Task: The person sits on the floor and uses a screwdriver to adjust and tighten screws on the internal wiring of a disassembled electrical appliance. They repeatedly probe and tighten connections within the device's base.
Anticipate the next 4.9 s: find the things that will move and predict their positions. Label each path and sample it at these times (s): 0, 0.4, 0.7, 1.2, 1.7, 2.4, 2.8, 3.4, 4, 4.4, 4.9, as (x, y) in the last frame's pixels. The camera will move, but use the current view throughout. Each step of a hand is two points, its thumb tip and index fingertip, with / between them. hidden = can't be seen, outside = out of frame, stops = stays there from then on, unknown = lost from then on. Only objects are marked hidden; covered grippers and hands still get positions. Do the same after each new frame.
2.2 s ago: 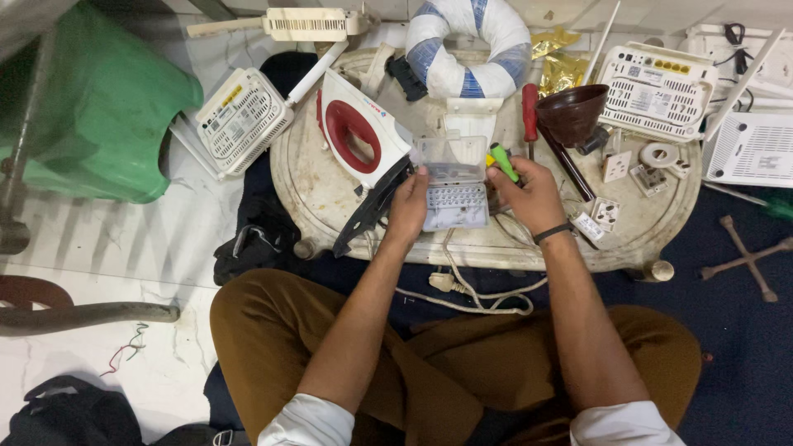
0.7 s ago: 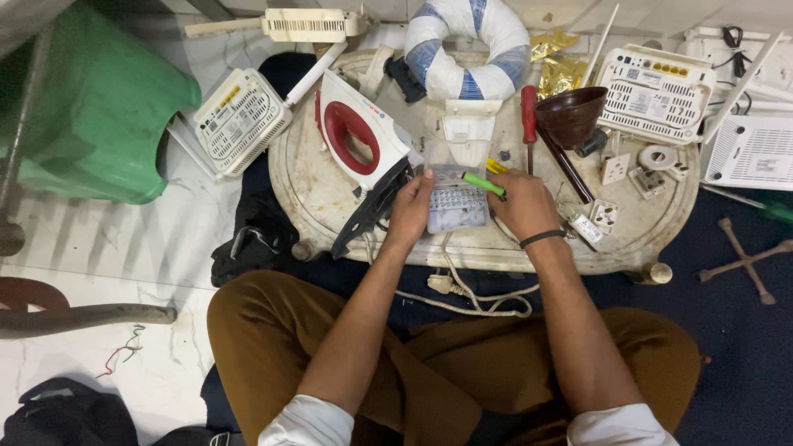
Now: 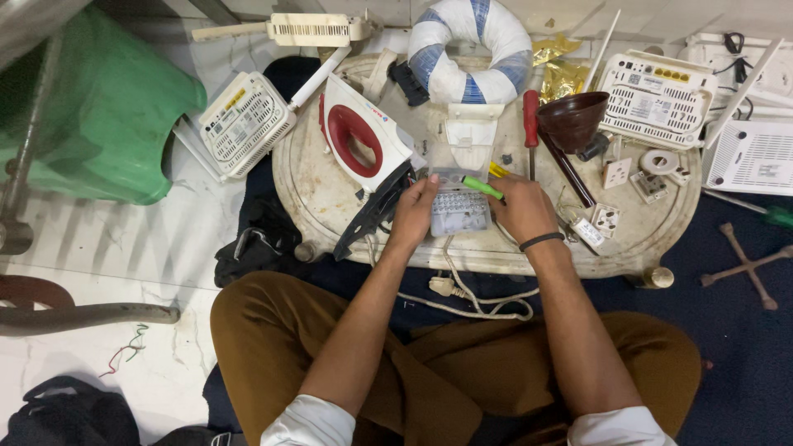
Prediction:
green-handled screwdriver: (483, 188) (487, 188) (490, 185) (493, 182) (489, 186) (488, 185) (485, 196) (486, 195) (497, 187) (500, 185) (505, 181)
right hand: (489, 198)/(490, 186) (483, 197)/(489, 189) (483, 194)/(488, 184) (482, 188)/(492, 179) (478, 195)/(486, 183) (478, 194)/(485, 182) (470, 202)/(479, 197) (474, 200)/(477, 188) (482, 189)/(491, 181) (485, 189)/(494, 179) (491, 184)/(498, 180)

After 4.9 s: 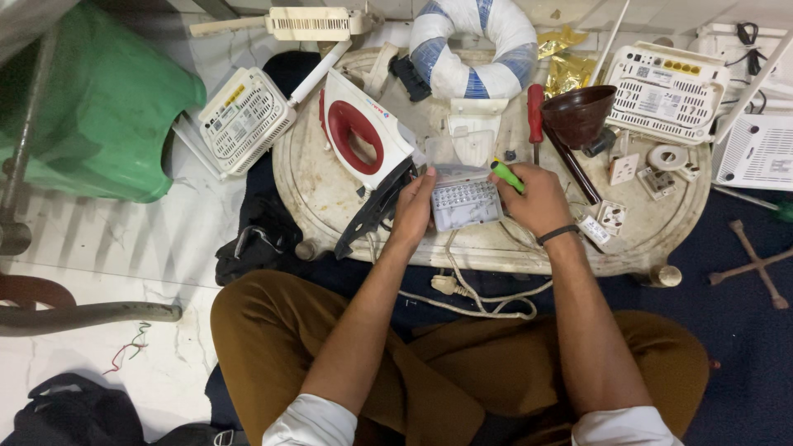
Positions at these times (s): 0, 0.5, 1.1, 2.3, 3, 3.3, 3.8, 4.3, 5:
clear plastic screwdriver bit case: (466, 198) (465, 198) (463, 197) (473, 189) (474, 184) (476, 184) (481, 153) (484, 147) (489, 133)
green-handled screwdriver: (508, 177) (506, 177) (502, 177) (527, 156) (553, 152) (552, 153) (582, 152) (572, 153) (534, 158)
left hand: (430, 171)/(448, 181) (431, 170)/(448, 184) (429, 170)/(446, 180) (434, 169)/(444, 156) (417, 165)/(446, 165) (441, 182)/(455, 161) (464, 160)/(457, 140) (460, 136)/(448, 123) (460, 177)/(471, 147)
right hand: (494, 180)/(501, 176) (489, 186)/(495, 178) (486, 184)/(490, 176) (510, 160)/(504, 163) (536, 153)/(527, 155) (534, 153)/(525, 157) (565, 145)/(556, 149) (552, 150)/(543, 151) (512, 160)/(506, 164)

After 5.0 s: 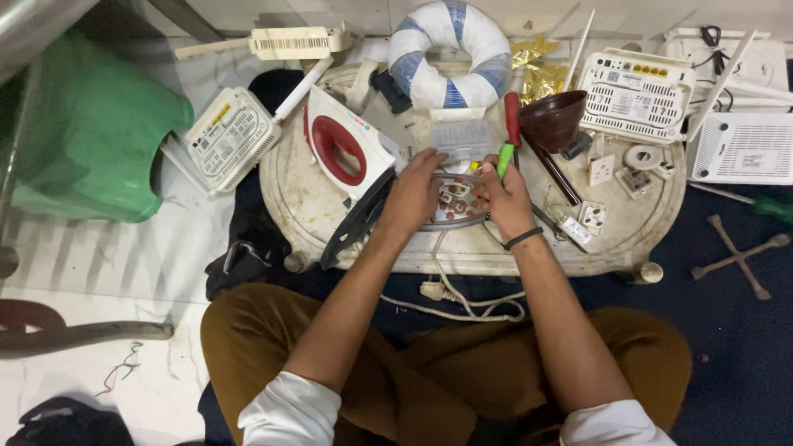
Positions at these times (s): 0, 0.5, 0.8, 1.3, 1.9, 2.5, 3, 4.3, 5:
green-handled screwdriver: (504, 161) (466, 197) (517, 184) (527, 189) (515, 193) (514, 194) (506, 198) (504, 182) (505, 182)
left hand: (436, 182)/(445, 153) (448, 211)/(452, 207) (441, 216)/(449, 208) (441, 208)/(444, 203) (435, 197)/(441, 196) (436, 197)/(440, 194) (433, 195)/(435, 191) (456, 241)/(452, 211) (422, 208)/(408, 206)
right hand: (484, 164)/(479, 168) (451, 209)/(449, 204) (503, 185)/(480, 193) (511, 182)/(486, 194) (498, 181)/(473, 191) (497, 182)/(473, 189) (484, 187)/(466, 189) (482, 184)/(486, 176) (485, 184)/(483, 180)

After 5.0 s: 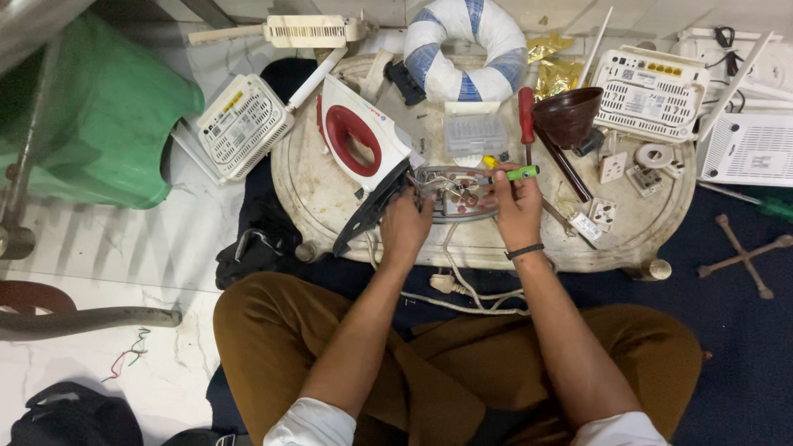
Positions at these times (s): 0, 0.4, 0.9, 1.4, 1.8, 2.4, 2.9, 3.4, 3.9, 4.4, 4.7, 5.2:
green-handled screwdriver: (518, 173) (490, 177) (478, 191) (484, 190) (513, 167) (509, 178) (506, 179) (507, 178) (505, 185) (492, 198) (497, 202) (488, 200)
iron soleplate with exposed wiring: (460, 193) (459, 195) (462, 198) (465, 205) (465, 208) stops
dark grey iron cover plate: (373, 207) (373, 207) (374, 209) (388, 218) stops
left hand: (433, 198)/(417, 196) (434, 205)/(417, 190) (440, 215)/(421, 195) (451, 212)/(440, 202) (446, 209)/(445, 204) (451, 210)/(448, 195) stops
right hand: (499, 174)/(496, 170) (478, 183)/(467, 184) (461, 198)/(460, 194) (472, 206)/(470, 205) (496, 174)/(482, 181) (483, 179)/(483, 185) (479, 180)/(482, 183) (480, 181)/(484, 180) (476, 184)/(489, 183) (462, 190)/(479, 193) (468, 186)/(480, 178) (497, 177)/(485, 198)

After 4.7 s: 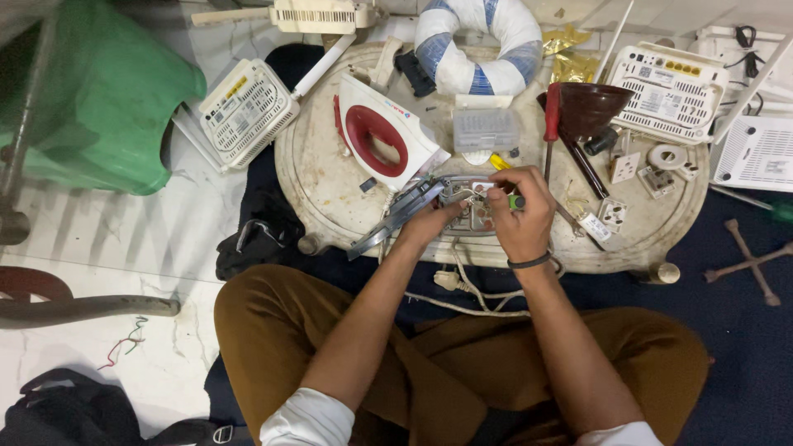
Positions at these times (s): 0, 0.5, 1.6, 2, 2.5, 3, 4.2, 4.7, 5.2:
green-handled screwdriver: (514, 202) (503, 199) hidden hidden (472, 196) hidden hidden hidden hidden
left hand: (466, 204)/(464, 190) (466, 205)/(460, 190) (463, 211)/(453, 192) (463, 213)/(449, 197) (465, 210)/(449, 206) (467, 211)/(449, 209) (451, 205)/(445, 196) stops
right hand: (485, 185)/(497, 176) (515, 176)/(500, 197) (496, 172)/(501, 205) (490, 177)/(502, 209) (484, 177)/(463, 196) (486, 166)/(478, 200) (491, 171)/(514, 204) (528, 145)/(525, 184) (521, 150)/(511, 179)

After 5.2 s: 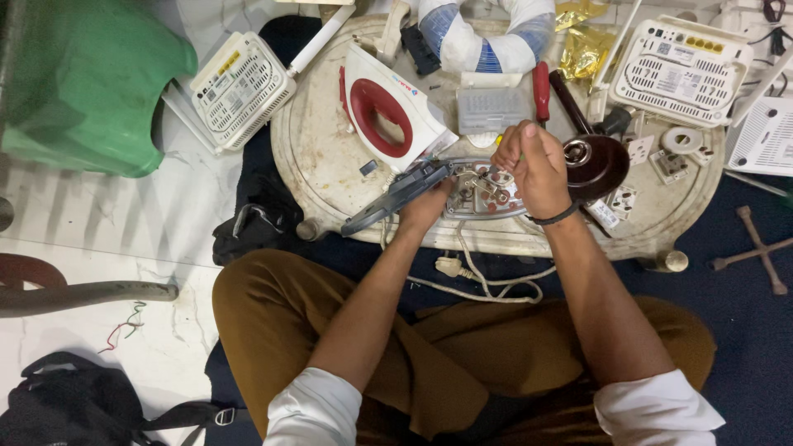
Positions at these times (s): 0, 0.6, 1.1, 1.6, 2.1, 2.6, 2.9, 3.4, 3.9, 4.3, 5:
right hand: (532, 125)/(519, 157) (619, 118)/(588, 148) (595, 146)/(569, 167) (538, 168)/(520, 194) (552, 163)/(544, 198) (590, 143)/(565, 169) (511, 175)/(501, 190) (520, 173)/(508, 198) (537, 169)/(536, 204) (532, 174)/(545, 204) (538, 173)/(533, 203)

